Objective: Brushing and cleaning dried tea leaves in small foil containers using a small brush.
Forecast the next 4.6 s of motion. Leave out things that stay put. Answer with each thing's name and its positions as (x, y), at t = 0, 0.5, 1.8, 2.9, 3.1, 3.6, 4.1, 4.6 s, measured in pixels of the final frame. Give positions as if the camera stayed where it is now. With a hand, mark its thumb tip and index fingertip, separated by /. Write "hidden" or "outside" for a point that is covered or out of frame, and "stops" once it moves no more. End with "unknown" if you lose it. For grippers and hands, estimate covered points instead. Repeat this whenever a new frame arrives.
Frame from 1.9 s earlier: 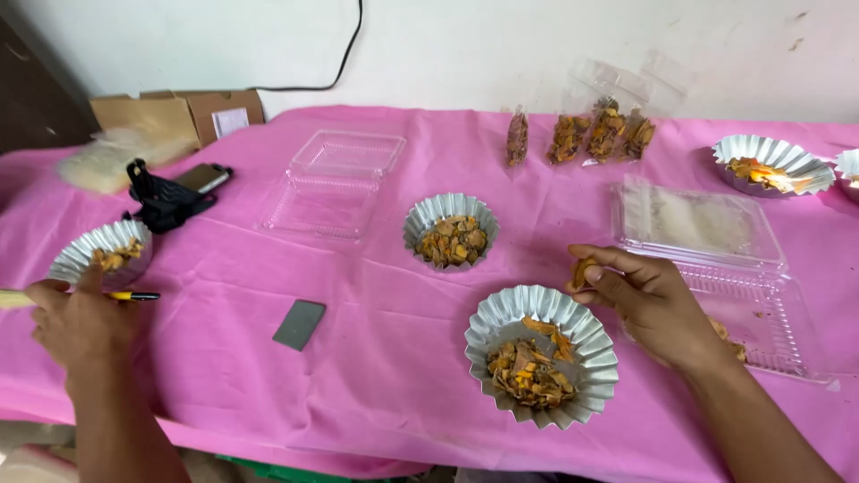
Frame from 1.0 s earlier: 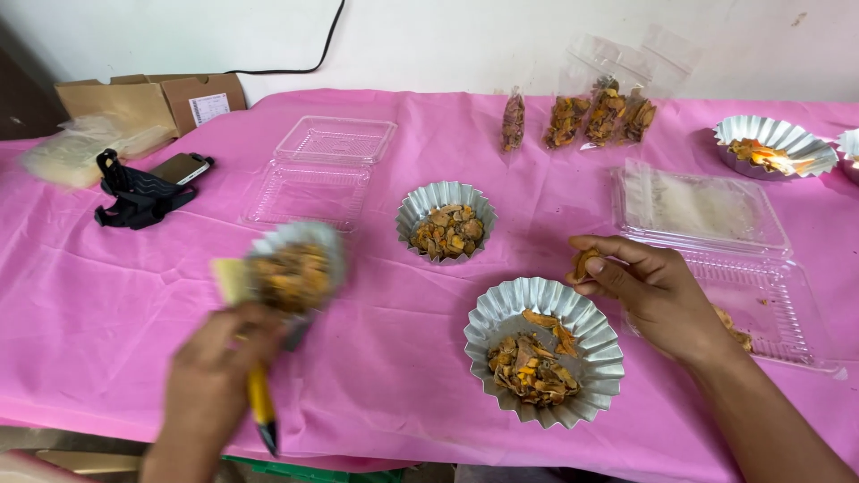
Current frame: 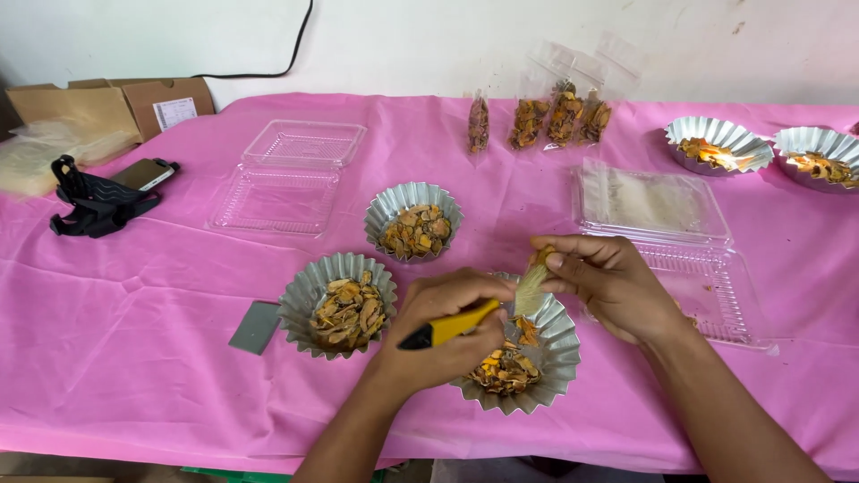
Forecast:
yellow-handled brush: (472, 318) (460, 320) (515, 257) (447, 302) (465, 320) (465, 328) (415, 306) (429, 318)
small fluted foil tin of dried leaves: (338, 305) (338, 305) (535, 216) (521, 217) stops
dried leaf piece: (545, 255) (534, 265) (585, 221) (532, 282) (533, 264) (532, 269) (622, 280) hidden
left hand: (494, 316)/(513, 300) (484, 315)/(503, 307) (503, 250)/(506, 248) (473, 294)/(492, 278) (487, 312)/(502, 307) (491, 318)/(502, 312) (441, 290)/(455, 282) (447, 296)/(459, 284)
right hand: (551, 260)/(534, 241) (540, 274)/(519, 258) (599, 217)/(590, 203) (537, 267)/(528, 256) (544, 265)/(533, 251) (542, 262)/(531, 250) (633, 276)/(623, 283) (504, 318)/(512, 318)

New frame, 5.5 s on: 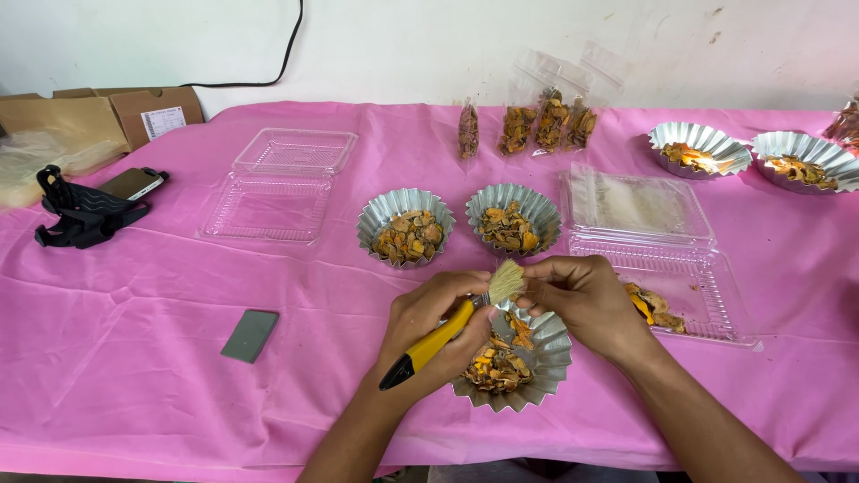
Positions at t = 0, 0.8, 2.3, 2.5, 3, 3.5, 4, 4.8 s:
yellow-handled brush: (454, 326) (439, 329) (430, 327) (438, 319) (452, 339) (430, 323) (421, 320) (435, 308)
left hand: (491, 308)/(489, 288) (477, 304)/(478, 290) (476, 329)/(479, 325) (483, 307)/(487, 291) (484, 307)/(485, 297) (472, 296)/(473, 284) (471, 308)/(474, 296) (470, 292)/(465, 273)
right hand: (523, 285)/(510, 278) (518, 290)/(510, 290) (528, 292)/(516, 278) (524, 291)/(514, 282) (520, 284)/(516, 277) (524, 284)/(520, 266) (530, 283)/(525, 271) (508, 334)/(514, 343)

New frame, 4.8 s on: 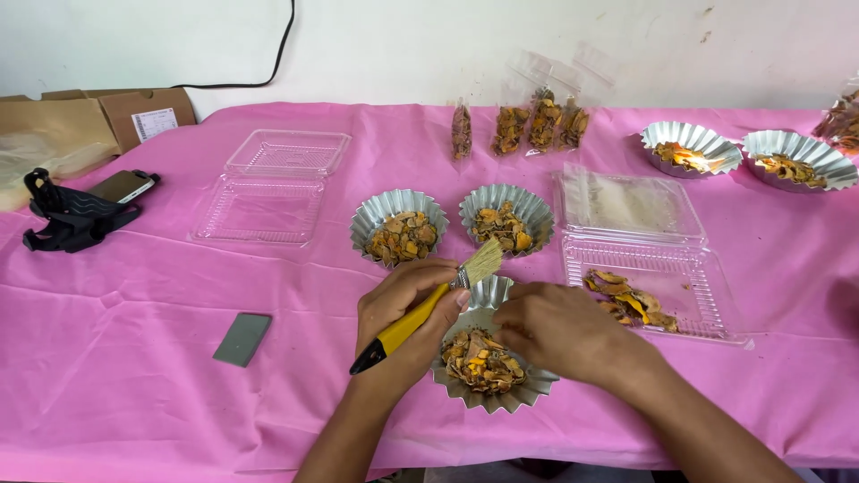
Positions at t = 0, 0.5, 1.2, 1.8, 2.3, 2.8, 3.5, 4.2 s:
yellow-handled brush: (427, 307) (422, 308) (445, 337) (445, 339) (443, 336) (438, 332) (448, 329) (449, 341)
dried leaf piece: hidden hidden (524, 268) (515, 272) (521, 265) (519, 273) (513, 282) (509, 271)
left hand: (462, 291)/(457, 272) (459, 289)/(453, 276) (480, 321)/(484, 313) (473, 323)/(474, 321) (483, 316)/(481, 313) (476, 311)/(465, 298) (486, 310)/(481, 301) (466, 326)/(465, 333)
right hand: (502, 332)/(508, 341) (474, 358)/(478, 349) (525, 282)/(510, 290) (523, 284)/(506, 282) (523, 283)/(506, 279) (522, 274)/(511, 272) (509, 287)/(497, 275) (519, 273)/(505, 273)

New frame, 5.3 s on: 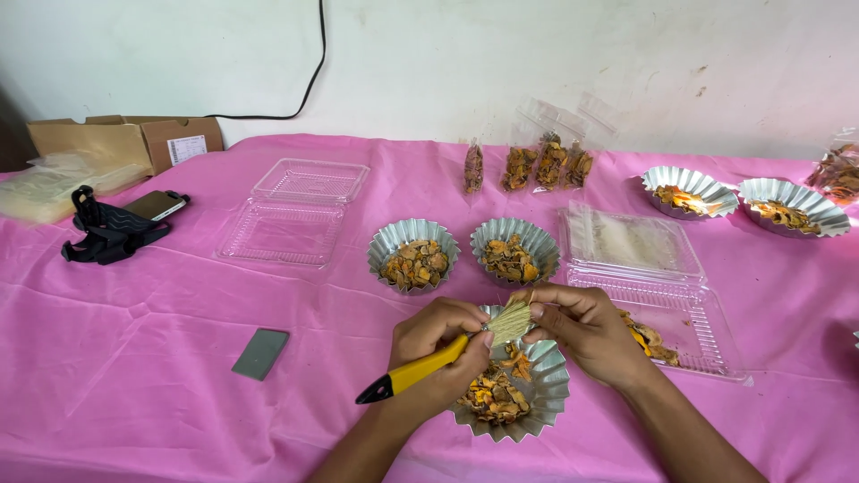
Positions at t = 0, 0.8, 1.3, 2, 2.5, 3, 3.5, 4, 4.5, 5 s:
yellow-handled brush: (447, 354) (456, 357) (434, 354) (446, 339) (431, 343) (446, 352) (425, 315) (427, 323) (427, 325) (418, 320)
dried leaf piece: (526, 298) (527, 311) (524, 307) (521, 321) (521, 311) hidden hidden hidden hidden hidden
left hand: (485, 330)/(481, 336) (502, 340)/(494, 322) (478, 328)/(471, 321) (494, 335)/(484, 308) (479, 333)/(482, 328) (474, 330)/(478, 330) (458, 308)/(458, 306) (462, 311)/(459, 305) (464, 315)/(458, 309) (464, 312)/(465, 319)
right hand: (530, 313)/(511, 297) (527, 313)/(504, 304) (529, 315)/(509, 307) (528, 315)/(508, 310) (530, 317)/(512, 302) (608, 304)/(629, 267) (481, 382)/(479, 383) (479, 368)/(503, 377) (479, 371)/(499, 378) (501, 327)/(496, 331)

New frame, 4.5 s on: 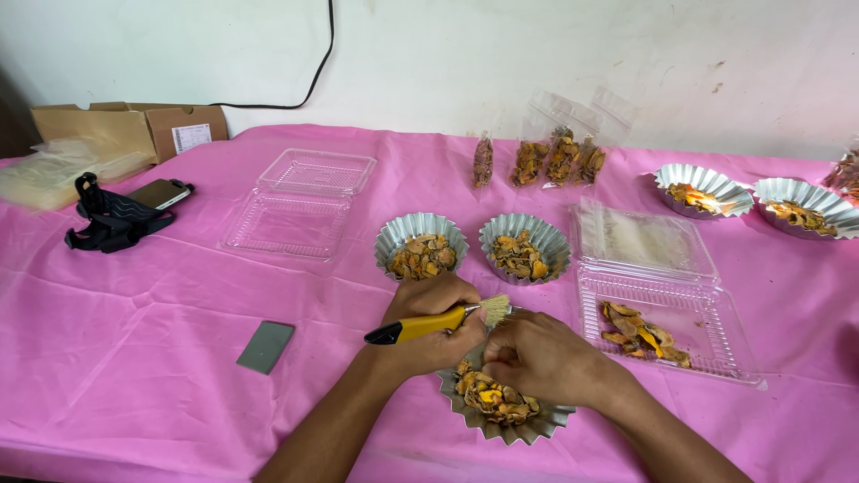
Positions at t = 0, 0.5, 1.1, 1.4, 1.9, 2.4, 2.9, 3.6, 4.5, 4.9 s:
yellow-handled brush: (439, 321) (430, 316) (456, 319) (445, 313) (448, 313) (448, 315) (451, 317) (446, 322) (455, 316) (438, 313)
dried leaf piece: hidden (513, 321) (534, 305) (532, 310) (527, 305) (521, 308) (527, 306) (523, 299) stops
left hand: (476, 312)/(471, 306) (477, 308)/(478, 317) (502, 312)/(498, 313) (493, 308)/(487, 302) (489, 314)/(485, 314) (494, 298)/(504, 295) (494, 300)/(501, 300) (486, 325)/(490, 331) (499, 316)/(499, 316) (485, 314)/(481, 316)
right hand: (488, 369)/(509, 376) (512, 324)/(507, 328) (536, 307)/(524, 301) (537, 306)/(529, 295) (531, 314)/(521, 293) (524, 309)/(521, 287) (530, 303)/(525, 282) (532, 303)/(520, 292) (533, 302)/(525, 288) (534, 301)/(526, 286)

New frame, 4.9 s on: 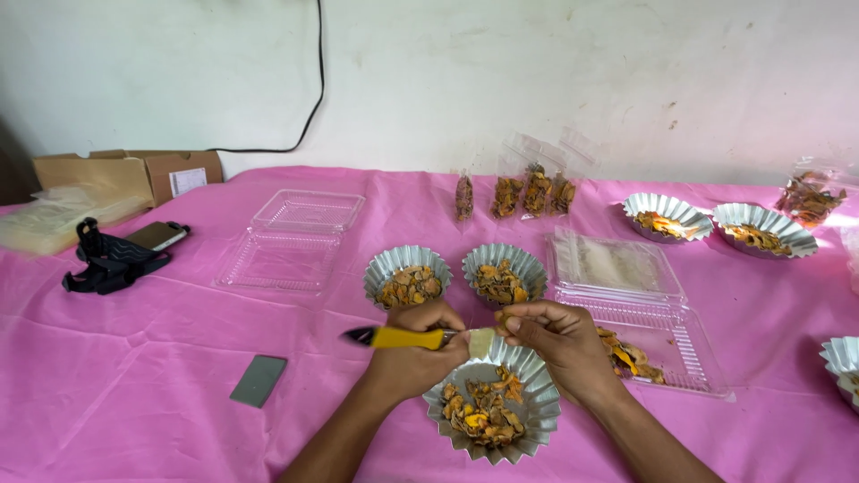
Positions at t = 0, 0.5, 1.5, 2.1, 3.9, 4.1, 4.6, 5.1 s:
yellow-handled brush: (420, 339) (434, 343) (434, 343) (425, 341) hidden hidden (452, 337) (447, 335)
dried leaf piece: hidden hidden hidden hidden (496, 335) (508, 324) (515, 312) (513, 313)
left hand: (465, 338)/(461, 340) (471, 348)/(463, 353) (482, 341)/(478, 338) (469, 327)/(466, 330) (590, 405)/(590, 399) (544, 353)/(544, 353) (492, 329)/(497, 318) (484, 327)/(495, 320)
right hand: (511, 324)/(503, 310) (509, 324)/(501, 311) (508, 327)/(497, 318) (587, 320)/(584, 301) (504, 338)/(496, 337) (513, 323)/(499, 303) (519, 314)/(506, 300) (516, 314)/(505, 298)

